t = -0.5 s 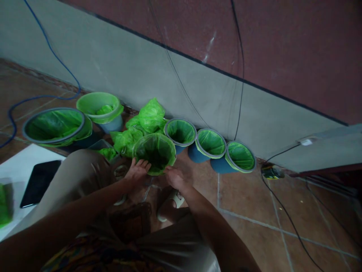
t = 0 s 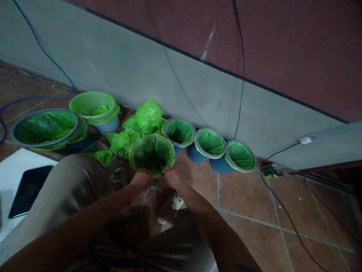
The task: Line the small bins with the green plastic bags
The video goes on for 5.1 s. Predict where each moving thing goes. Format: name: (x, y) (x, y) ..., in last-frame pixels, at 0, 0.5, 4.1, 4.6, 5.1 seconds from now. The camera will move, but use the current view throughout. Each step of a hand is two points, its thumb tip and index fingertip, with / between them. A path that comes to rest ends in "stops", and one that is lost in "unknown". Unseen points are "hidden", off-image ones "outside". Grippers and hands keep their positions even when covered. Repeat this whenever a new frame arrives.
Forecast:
green plastic bag liner: (152, 154) (153, 154) (154, 166) (162, 166) (162, 168)
small dark round bin: (152, 159) (153, 158) (155, 168) (161, 168) (161, 171)
left hand: (149, 179)/(150, 180) (145, 178)/(148, 179) (142, 150)/(140, 153) unknown
right hand: (164, 175)/(161, 176) (159, 177)/(159, 171) (164, 171)/(165, 167) (179, 168)/(180, 164) (181, 166)/(188, 159)

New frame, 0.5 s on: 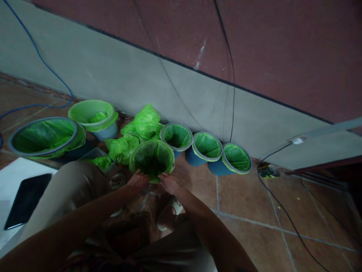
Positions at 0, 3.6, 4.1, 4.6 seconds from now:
green plastic bag liner: (152, 159) (153, 171) (161, 170) (161, 173)
small dark round bin: (152, 163) (153, 174) (160, 173) (160, 176)
left hand: (144, 184)/(147, 185) (141, 156)/(139, 159) unknown
right hand: (158, 182)/(158, 176) (163, 176)/(163, 172) (178, 173)/(179, 168) (179, 170)/(186, 163)

